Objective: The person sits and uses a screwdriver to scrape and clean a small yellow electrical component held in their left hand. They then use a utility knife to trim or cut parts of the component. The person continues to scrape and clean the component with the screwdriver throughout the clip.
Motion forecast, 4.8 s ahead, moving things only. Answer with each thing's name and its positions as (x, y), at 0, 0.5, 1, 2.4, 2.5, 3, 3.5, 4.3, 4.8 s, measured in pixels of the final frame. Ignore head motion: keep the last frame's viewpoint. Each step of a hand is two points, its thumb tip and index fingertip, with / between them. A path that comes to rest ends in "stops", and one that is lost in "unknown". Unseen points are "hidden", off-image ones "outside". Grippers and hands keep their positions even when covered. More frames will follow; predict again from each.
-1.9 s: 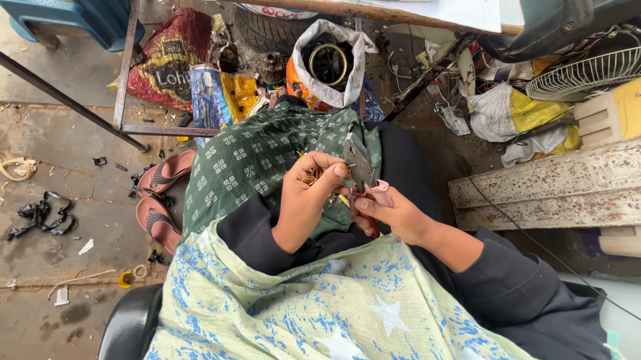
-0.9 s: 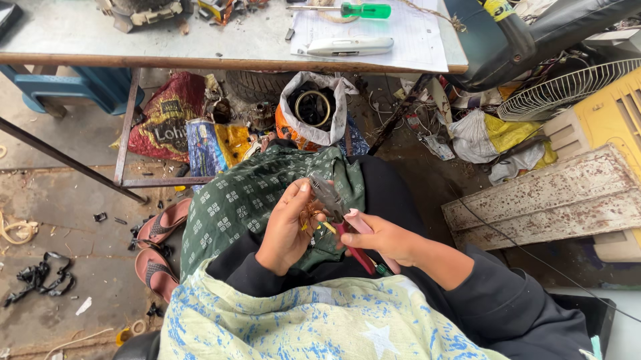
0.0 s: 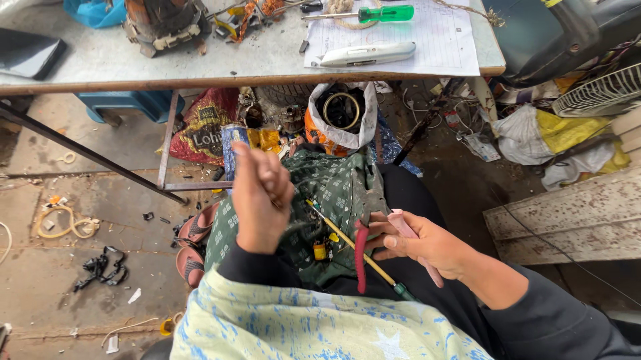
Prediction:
pliers with red and pink handles: (379, 226) (398, 205) outside hidden hidden hidden hidden hidden hidden
long yellow screwdriver with green handle: (357, 249) (357, 249) (357, 249) (375, 246) (376, 247) (376, 250) (385, 210) (450, 232) (377, 233)
small tangle of copper wire: (276, 203) outside (276, 1) stops
left hand: (232, 147)/(262, 175) outside outside (329, 272)/(345, 256) (321, 263)/(330, 238) (349, 284)/(338, 263) (355, 289)/(364, 275) (369, 320)/(389, 303) (368, 298)/(376, 289)
right hand: (389, 238)/(374, 217) (409, 232)/(391, 208) (504, 30)/outside (383, 258)/(374, 227) (387, 262)/(375, 228) (381, 253)/(387, 239) (394, 216)/(398, 203) (442, 240)/(454, 235) (387, 231)/(378, 220)

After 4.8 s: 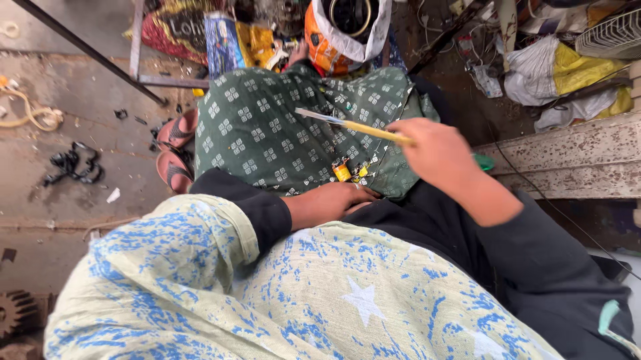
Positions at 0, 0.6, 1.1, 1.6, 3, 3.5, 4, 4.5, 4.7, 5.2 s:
long yellow screwdriver with green handle: (395, 137) (393, 124) (415, 84) (461, 75) (377, 130) (364, 113) (355, 118) (369, 133) stops
green patterned cloth: (301, 130) (310, 144) (328, 124) (335, 114) (361, 96) stops
left hand: (369, 208)/(376, 202) (304, 97)/(309, 89) (301, 80)/(297, 80) (306, 34)/(308, 26) (357, 142)/(363, 126) (348, 133)/(357, 125) (323, 123)/(335, 108) (333, 132)/(345, 119) stops
right hand: (400, 142)/(393, 129) (393, 136)/(384, 122) (399, 97)/(411, 81) (457, 83)/(464, 72) (399, 156)/(395, 139) (376, 150)/(373, 140) (365, 156)/(363, 150) (376, 168)/(372, 161) (379, 170)/(376, 163) (378, 174)/(379, 164)

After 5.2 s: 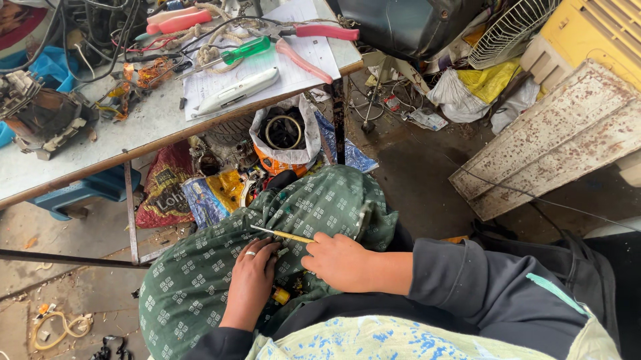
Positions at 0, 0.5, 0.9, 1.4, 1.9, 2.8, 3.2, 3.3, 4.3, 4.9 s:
long yellow screwdriver with green handle: (309, 241) (297, 241) (263, 254) stops
small yellow electrical coil component: (280, 295) (280, 295) (280, 295) (288, 290) (284, 290) (269, 259) (265, 260) (264, 259) (253, 257) (252, 270)
left hand: (273, 258)/(276, 243) (271, 257)/(277, 246) (273, 261)/(275, 248) (281, 289)/(282, 268) (287, 298)/(284, 276) (270, 261)/(280, 251) (273, 268)/(278, 248) (273, 264)/(278, 243) (268, 259)/(272, 234) (280, 274)/(268, 240)
right hand: (321, 278)/(318, 269) (313, 276)/(307, 272) (299, 299)/(291, 296) (301, 296)/(294, 282) (303, 290)/(303, 281) (284, 263)/(275, 247) (283, 256)/(281, 252) (284, 251)/(283, 247) (291, 257)/(285, 250) (288, 266)/(280, 251)

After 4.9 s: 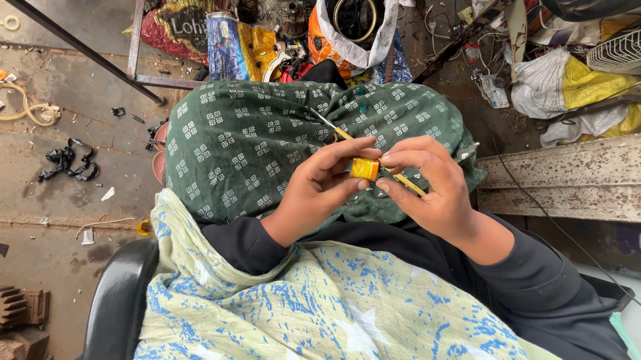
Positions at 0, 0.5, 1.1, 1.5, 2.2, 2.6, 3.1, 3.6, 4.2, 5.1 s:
small yellow electrical coil component: (365, 169) (369, 166) (372, 178) (371, 177) (366, 178) (361, 179) (359, 179) (359, 180) (356, 182) (353, 184)
left hand: (362, 185)/(369, 142) (363, 183)/(369, 149) (364, 195)/(364, 171) (365, 197)/(361, 171) (363, 194)/(363, 167) (361, 196)/(357, 168) (357, 195)/(354, 168) (359, 197)/(352, 172) (356, 199)/(354, 172) (355, 199)/(347, 174)
right hand: (380, 182)/(389, 162) (387, 175)/(394, 164) (387, 187)/(394, 175) (385, 187)/(396, 174) (380, 192)/(385, 178) (373, 190)/(379, 179) (371, 192)/(376, 181) (371, 192)/(376, 184) (368, 193)/(374, 181) (368, 196)/(367, 180)

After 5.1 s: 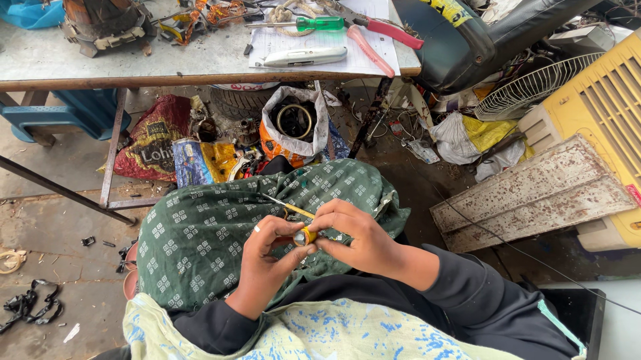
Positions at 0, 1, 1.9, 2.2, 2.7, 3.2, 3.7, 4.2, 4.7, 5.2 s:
small yellow electrical coil component: (306, 236) (309, 231) (308, 230) (311, 228) (320, 218) (321, 221) (322, 224) stops
left hand: (312, 250)/(300, 230) (314, 244)/(306, 223) (310, 240)/(308, 218) (312, 240)/(311, 217) (316, 234)/(315, 209) (320, 233)/(319, 206) (321, 236)/(321, 212) (318, 237)/(328, 214) (323, 236)/(330, 205) (329, 239)/(331, 206)
right hand: (319, 244)/(314, 230) (323, 232)/(324, 225) (322, 239)/(321, 232) (324, 236)/(323, 224) (332, 229)/(334, 216) (333, 231)/(335, 222) (333, 230)/(333, 222) (334, 236)/(338, 221) (336, 221)/(331, 212) (333, 223)/(335, 218)

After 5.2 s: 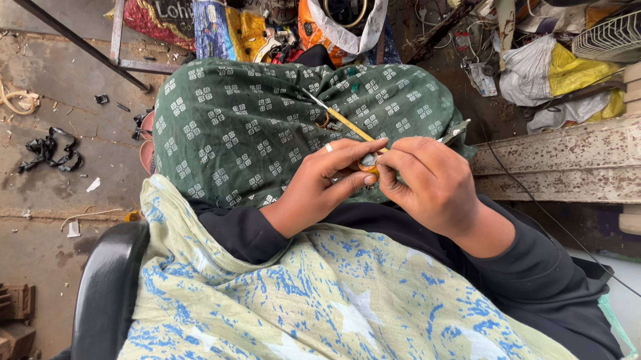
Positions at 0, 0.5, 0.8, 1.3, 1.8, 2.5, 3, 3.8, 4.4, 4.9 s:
small yellow electrical coil component: (370, 164) (374, 167) (370, 162) (374, 164) (376, 166) (373, 166) (368, 168) (357, 155) (368, 158) (366, 157)
left hand: (369, 180)/(383, 141) (371, 182)/(383, 138) (370, 180)/(371, 146) (366, 175)/(378, 145) (368, 176)/(384, 147) (363, 172)/(380, 142) (366, 184)/(374, 140) (363, 169)/(363, 139) (361, 171)/(367, 142) (362, 173)/(368, 142)
right hand: (380, 163)/(387, 157) (396, 158)/(391, 150) (383, 167)/(387, 152) (392, 159)/(395, 153) (398, 160)/(394, 158) (412, 143)/(405, 142) (394, 152)/(393, 152) (395, 151)/(391, 144) (389, 157)/(385, 146) (387, 159)/(384, 150)

